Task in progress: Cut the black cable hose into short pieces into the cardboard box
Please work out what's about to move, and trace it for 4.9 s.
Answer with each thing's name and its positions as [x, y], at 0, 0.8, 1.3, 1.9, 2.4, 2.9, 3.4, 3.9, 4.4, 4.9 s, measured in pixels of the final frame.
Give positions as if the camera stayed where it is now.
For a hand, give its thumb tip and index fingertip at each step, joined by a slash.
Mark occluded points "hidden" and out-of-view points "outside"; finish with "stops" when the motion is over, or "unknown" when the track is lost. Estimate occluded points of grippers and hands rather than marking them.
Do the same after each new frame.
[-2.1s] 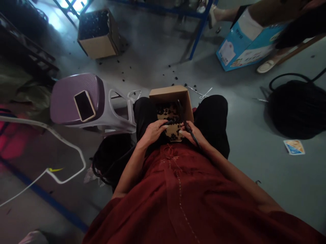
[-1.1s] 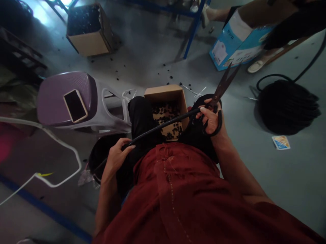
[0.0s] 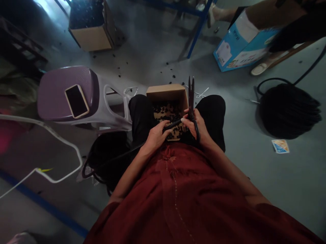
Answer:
large black-handled scissors: [192, 112] [180, 131] [180, 129] [177, 127] [177, 126] [178, 127] [178, 128] [179, 128] [179, 129] [185, 125]
black corrugated cable hose: [171, 125] hidden hidden [159, 117] [161, 119] [162, 120] [162, 120] [163, 120] [163, 121] [168, 128]
right hand: [182, 119]/[185, 112] [177, 138]/[177, 131] [175, 135]/[175, 129] [173, 133]/[173, 128] [173, 132]/[172, 126] [174, 132]/[174, 130] [175, 132]/[175, 131] [176, 132]/[176, 131] [176, 133]/[176, 131] [180, 126]/[181, 127]

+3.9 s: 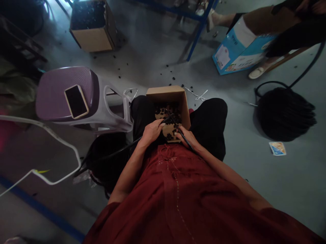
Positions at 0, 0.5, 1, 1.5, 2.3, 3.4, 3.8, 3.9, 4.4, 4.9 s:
large black-handled scissors: [179, 129] [179, 130] [185, 126] [186, 125] [184, 135] [180, 134] [181, 134] stops
black corrugated cable hose: [163, 121] [163, 122] [169, 129] [172, 134] [161, 122] [164, 124] [165, 123] [166, 123] [170, 124] [168, 123]
left hand: [164, 125]/[165, 120] [165, 125]/[165, 121] [168, 132]/[169, 128] [173, 135]/[175, 139] [160, 125]/[162, 128] [163, 126]/[164, 132] [166, 127]/[167, 124] [166, 126]/[167, 124] [171, 126]/[172, 124] [170, 126]/[171, 123]
right hand: [176, 134]/[176, 133] [176, 134]/[176, 133] [180, 128]/[181, 129] [178, 129]/[181, 123] [179, 139]/[180, 133] [176, 141]/[175, 134] [177, 140]/[175, 132] [177, 140]/[175, 132] [179, 139]/[178, 132] [179, 138]/[178, 134]

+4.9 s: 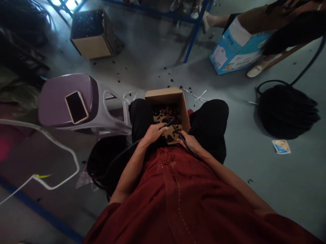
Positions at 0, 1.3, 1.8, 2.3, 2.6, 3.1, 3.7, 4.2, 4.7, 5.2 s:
large black-handled scissors: [181, 137] [181, 136] [181, 136] [182, 136] [182, 136] [182, 134] [183, 124] [181, 126] stops
black corrugated cable hose: [167, 125] [166, 126] [166, 125] [167, 124] [167, 125] [166, 123] [167, 128] [166, 132] [165, 132] [162, 135]
left hand: [168, 128]/[169, 125] [168, 127]/[168, 129] [167, 127]/[168, 129] [168, 127]/[168, 129] [167, 127]/[168, 128] [167, 127]/[169, 120] [167, 130]/[170, 124] [170, 133]/[168, 129] [169, 134]/[167, 128] [167, 136]/[166, 130]
right hand: [178, 140]/[177, 136] [181, 140]/[179, 137] [181, 140]/[178, 137] [181, 140]/[179, 138] [180, 140]/[179, 138] [180, 137]/[179, 134] [178, 130]/[178, 127] [176, 132]/[176, 128] stops

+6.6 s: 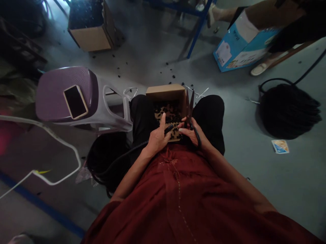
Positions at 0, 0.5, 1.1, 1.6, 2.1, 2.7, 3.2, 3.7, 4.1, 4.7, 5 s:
large black-handled scissors: [190, 118] [187, 120] [183, 116] [187, 114] [174, 121] [169, 127] [168, 128] [173, 135] [173, 136] stops
black corrugated cable hose: [168, 129] [170, 134] [168, 132] [149, 112] [151, 114] [146, 118] [139, 121] [149, 126] [155, 129] [159, 131] [159, 131]
left hand: [170, 133]/[164, 113] [169, 140]/[171, 130] [165, 136]/[167, 141] [151, 116]/[150, 116] [151, 120]/[147, 114] [145, 124]/[144, 119] [139, 126]/[139, 122] [149, 130]/[151, 124] [154, 134]/[156, 127] [158, 136]/[160, 128] [158, 136]/[159, 128]
right hand: [180, 130]/[183, 122] [177, 132]/[180, 123] [174, 127]/[176, 118] [180, 120]/[181, 115] [171, 123]/[171, 124] [169, 126]/[167, 130] [166, 132]/[165, 130] [172, 145]/[170, 133] stops

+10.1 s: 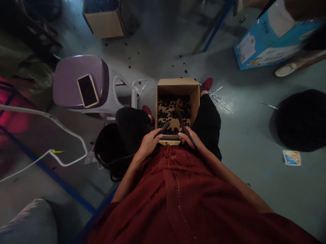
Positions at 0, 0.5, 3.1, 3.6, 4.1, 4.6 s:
large black-handled scissors: [183, 127] [192, 124] [232, 111] [232, 114] [221, 116] [196, 125]
black corrugated cable hose: [162, 131] [173, 138] [142, 180] [137, 168] [155, 147] [181, 136]
left hand: [161, 135]/[163, 130] [170, 143]/[176, 137] unknown
right hand: [179, 134]/[180, 132] [183, 130]/[186, 125] [222, 116]/[226, 109] [222, 116]/[226, 112] [209, 121]/[215, 115] [185, 130]/[188, 124]

